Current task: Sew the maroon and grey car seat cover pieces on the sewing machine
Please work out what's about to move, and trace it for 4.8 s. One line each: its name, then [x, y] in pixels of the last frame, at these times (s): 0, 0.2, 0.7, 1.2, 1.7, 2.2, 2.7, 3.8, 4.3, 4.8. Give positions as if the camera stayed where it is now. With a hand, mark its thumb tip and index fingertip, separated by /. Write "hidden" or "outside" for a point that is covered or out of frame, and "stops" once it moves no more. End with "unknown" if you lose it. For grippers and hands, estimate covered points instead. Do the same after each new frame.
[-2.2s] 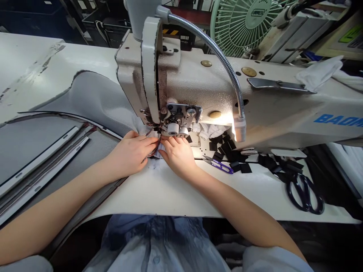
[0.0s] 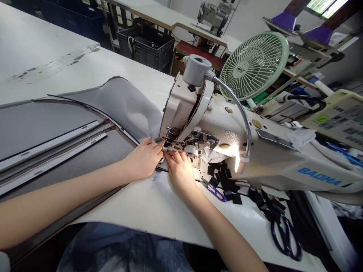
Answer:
grey and maroon car seat cover: [96, 150] [97, 149] [89, 162] [74, 178] [81, 203] [83, 198] [78, 202] stops
left hand: [155, 158]/[158, 158] [155, 158]/[159, 158] [154, 135]/[141, 134] unknown
right hand: [170, 161]/[165, 151] [171, 160]/[164, 151] [153, 161]/[155, 155] [153, 170]/[152, 162] [161, 172]/[159, 160] [165, 166]/[163, 166] [171, 165]/[163, 163] [169, 166]/[163, 164] [163, 159]/[162, 161] [160, 167]/[159, 163]

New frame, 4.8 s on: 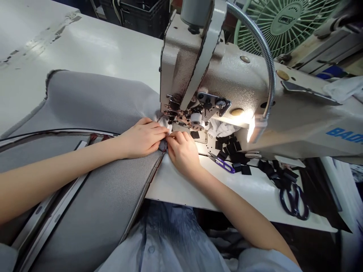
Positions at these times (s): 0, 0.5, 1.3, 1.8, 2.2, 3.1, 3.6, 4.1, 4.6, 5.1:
grey and maroon car seat cover: [94, 178] [99, 173] [104, 178] [111, 169] [131, 158] hidden hidden [78, 221] [86, 186] [99, 172]
white plastic strip with black edge: hidden hidden hidden hidden hidden outside outside outside [148, 213] [140, 197]
right hand: [167, 144]/[166, 141] [166, 146]/[165, 145] [166, 145]/[166, 145] [168, 148]/[166, 140] [279, 177]/[273, 176] outside outside outside/[137, 257] [163, 178]/[159, 167] [158, 161]/[154, 150]

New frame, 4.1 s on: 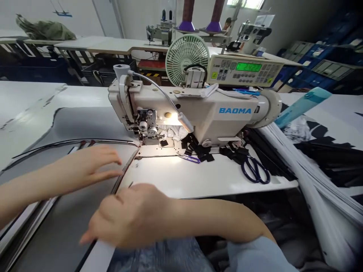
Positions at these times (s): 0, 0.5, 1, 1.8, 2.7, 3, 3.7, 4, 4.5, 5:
grey and maroon car seat cover: [60, 208] [67, 193] [78, 179] [83, 180] [79, 187] [79, 186] [69, 193] [66, 198] [69, 178] [78, 166]
white plastic strip with black edge: [101, 255] [127, 216] [117, 203] [118, 200] [125, 208] [129, 206] [125, 228] [108, 253] [123, 237] [128, 218]
left hand: [117, 169]/[110, 163] [129, 156]/[122, 160] [127, 152]/[120, 158] [131, 156]/[127, 162] [137, 150]/[139, 153] [138, 148]/[140, 152] [135, 165]/[116, 169] [128, 173]/[122, 174] [131, 169]/[125, 176] [136, 156]/[136, 162]
right hand: [78, 241]/[107, 222] [140, 181]/[136, 174] [133, 168]/[130, 161] [134, 166]/[132, 161] [137, 162]/[137, 162] [138, 165]/[138, 160] [128, 201]/[124, 203] [105, 224]/[93, 188] [133, 206]/[129, 200] [135, 186]/[136, 186]

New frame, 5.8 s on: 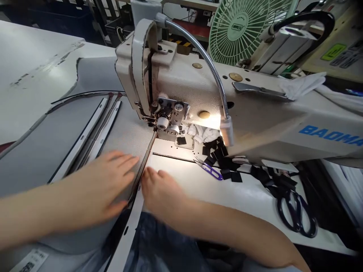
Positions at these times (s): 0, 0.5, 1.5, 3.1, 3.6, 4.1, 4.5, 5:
grey and maroon car seat cover: [82, 155] [82, 156] [94, 133] [91, 94] [86, 101] [80, 109] [67, 126] [59, 137]
white plastic strip with black edge: [130, 228] [119, 245] [122, 222] [124, 209] [127, 204] [129, 208] [125, 212] [119, 219]
left hand: [136, 187]/[136, 176] [124, 199]/[132, 198] [141, 160]/[148, 161] [141, 135]/[145, 134] unknown
right hand: [145, 192]/[143, 182] [133, 214]/[136, 215] [135, 203]/[138, 203] unknown

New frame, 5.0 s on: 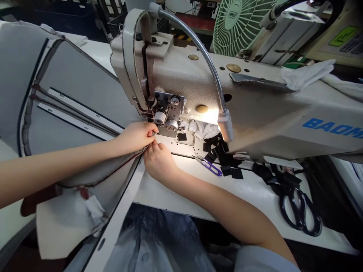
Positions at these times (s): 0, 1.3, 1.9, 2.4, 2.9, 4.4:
grey and maroon car seat cover: [62, 132] [75, 135] [77, 126] [80, 125] [81, 122] [85, 111]
white plastic strip with black edge: [120, 212] [123, 214] [124, 212] [109, 237] [117, 215] [118, 218]
left hand: [154, 135]/[155, 135] [142, 157]/[137, 163] [146, 143]/[141, 144] [138, 157]/[135, 161] [143, 154]/[137, 157] [120, 139]/[134, 134]
right hand: [148, 154]/[149, 152] [138, 187]/[134, 176] [136, 181]/[140, 180] [104, 221]/[102, 210] [134, 184]/[134, 180] [118, 181]/[115, 169]

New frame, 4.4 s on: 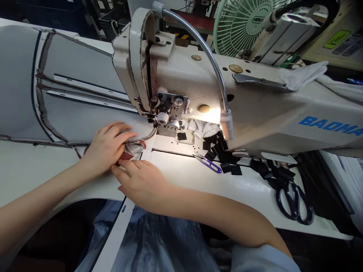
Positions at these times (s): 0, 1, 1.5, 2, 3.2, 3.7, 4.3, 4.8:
grey and maroon car seat cover: [82, 113] [73, 103] [69, 99] [68, 96] [55, 105] [57, 110] [67, 159] [72, 175]
white plastic strip with black edge: [122, 221] [124, 227] [130, 214] [123, 208] [129, 213] [131, 211] [130, 214] [129, 218]
left hand: [120, 140]/[134, 136] [143, 145]/[143, 144] [140, 142]/[144, 144] [142, 132]/[147, 137] [137, 139]/[144, 138] [137, 138]/[144, 137] [143, 142]/[145, 140] [153, 135]/[153, 132]
right hand: [120, 184]/[116, 171] [108, 186]/[99, 178] [139, 184]/[134, 169] [140, 171]/[136, 159] unknown

